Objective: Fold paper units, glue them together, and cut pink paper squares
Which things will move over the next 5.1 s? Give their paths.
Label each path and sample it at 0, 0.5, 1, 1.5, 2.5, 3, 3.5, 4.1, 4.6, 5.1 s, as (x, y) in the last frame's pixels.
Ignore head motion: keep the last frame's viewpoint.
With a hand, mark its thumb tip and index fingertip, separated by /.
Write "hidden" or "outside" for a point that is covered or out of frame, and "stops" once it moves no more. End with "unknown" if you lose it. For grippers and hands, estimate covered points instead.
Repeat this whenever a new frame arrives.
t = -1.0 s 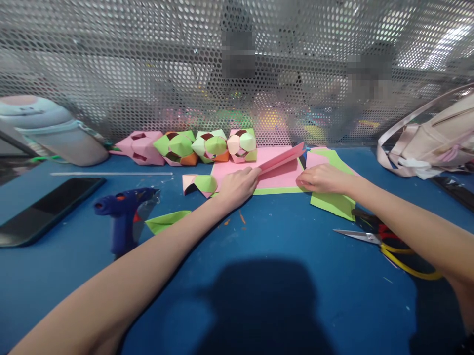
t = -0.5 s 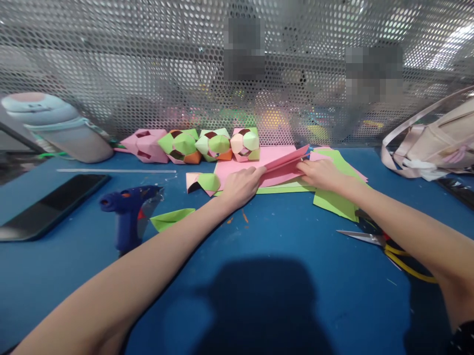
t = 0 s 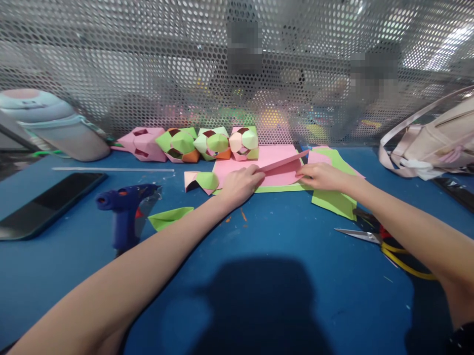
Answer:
pink paper sheet: hidden hidden hidden (294, 175) (320, 156) hidden hidden (271, 181) (271, 192) (280, 213)
pale green paper sheet: hidden hidden hidden hidden hidden hidden hidden (260, 146) (265, 153) (272, 167)
stack of pink paper sheets: (273, 162) (272, 161) (273, 161) (275, 161) (270, 159) (264, 160) (271, 165) (285, 152) stops
left hand: (259, 178)/(265, 175) (269, 183)/(263, 177) (268, 187)/(263, 174) (266, 189)/(262, 180) (269, 187)/(259, 179) (270, 188)/(259, 183) (271, 192)/(260, 188) (297, 228)/(285, 216) (296, 231)/(290, 225) (274, 249)/(274, 242)
right hand: (303, 179)/(296, 179) (303, 170)/(299, 173) (307, 172)/(303, 177) (316, 179)/(312, 185) (375, 160)/(361, 157) unknown

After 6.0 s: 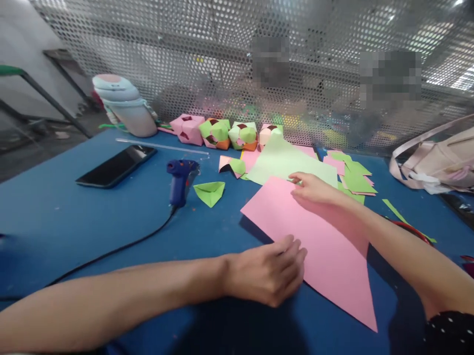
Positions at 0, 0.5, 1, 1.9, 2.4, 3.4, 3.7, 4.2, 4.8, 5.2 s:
pink paper sheet: hidden hidden hidden hidden hidden (307, 254) (321, 261) (316, 254) (318, 266) (320, 259)
pink paper sheet: (318, 237) (309, 209) (302, 219) (302, 224) (301, 227) (307, 239) (297, 228) (310, 173) (292, 179) (292, 178)
left hand: (295, 281)/(303, 267) (285, 221)/(293, 207) (256, 178)/(261, 178) (261, 179)/(263, 186) (260, 180)/(263, 187) (270, 191)/(268, 194) (272, 199)/(266, 202) (264, 218)/(263, 214) (270, 222)/(270, 221) (270, 210)/(271, 209)
right hand: (293, 190)/(288, 180) (301, 168)/(304, 171) (300, 178)/(288, 168) (298, 179)/(289, 167) (297, 181)/(288, 175) (288, 191)/(274, 183) (282, 201)/(280, 206) (288, 144)/(287, 148) (268, 148)/(263, 147) (291, 193)/(288, 190)

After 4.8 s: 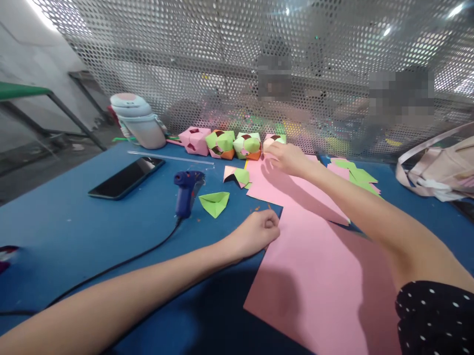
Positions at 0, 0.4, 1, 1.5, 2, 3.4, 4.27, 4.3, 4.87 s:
pink paper sheet: (326, 281) (328, 274) (326, 261) (325, 264) (320, 258) (308, 252) stops
left hand: (275, 233)/(275, 232) (275, 221)/(276, 220) (258, 219)/(272, 212) (252, 219)/(257, 222) (249, 218)/(256, 205) (235, 217)/(244, 220) stops
right hand: (272, 158)/(267, 156) (296, 203)/(293, 199) (314, 231)/(304, 229) (326, 259)/(312, 252) (307, 223)/(291, 215) (315, 272)/(298, 273) (314, 285)/(303, 284) (314, 285)/(303, 284) (314, 285)/(307, 280)

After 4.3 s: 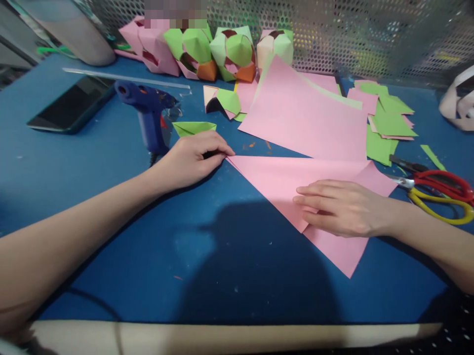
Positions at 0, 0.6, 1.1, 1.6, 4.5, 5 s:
pink paper sheet: (315, 192) (314, 193) (317, 192) (323, 190) (326, 193) (330, 193)
left hand: (223, 152)/(235, 157) (224, 153)/(234, 157) (223, 152)/(234, 155) (239, 164)/(243, 163) (295, 220)/(288, 176) (264, 207)/(261, 176)
right hand: (316, 220)/(304, 219) (317, 220)/(308, 216) (317, 222)/(308, 218) (318, 219)/(308, 218) (323, 232)/(310, 231) unknown

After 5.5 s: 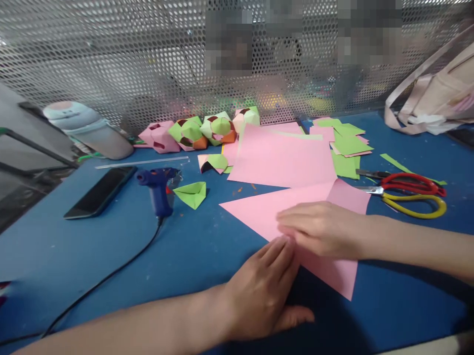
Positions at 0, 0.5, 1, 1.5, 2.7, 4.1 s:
pink paper sheet: (311, 217) (315, 237) (311, 225) (314, 233) (310, 227) (299, 236)
left hand: (316, 327)/(301, 258) (322, 336)/(302, 259) (322, 334)/(302, 261) (324, 333)/(298, 271) (310, 296)/(285, 270) (254, 209)/(241, 203)

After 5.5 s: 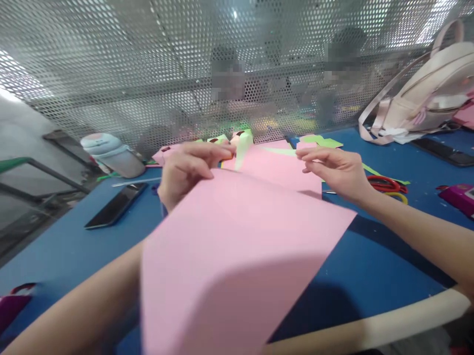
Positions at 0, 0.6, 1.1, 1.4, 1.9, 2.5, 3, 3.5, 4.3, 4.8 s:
pink paper sheet: hidden (264, 219) (262, 210) (260, 207) (258, 200) (252, 196) (258, 196) (259, 198) (261, 200) (263, 200)
right hand: (308, 167)/(301, 164) (293, 212)/(285, 208) (302, 211)/(285, 206) (293, 211)/(280, 211) (288, 209)/(284, 209) (282, 189)/(297, 197) (291, 196)/(302, 202) (293, 198)/(304, 205) (295, 199)/(298, 201) (295, 200)/(298, 201)

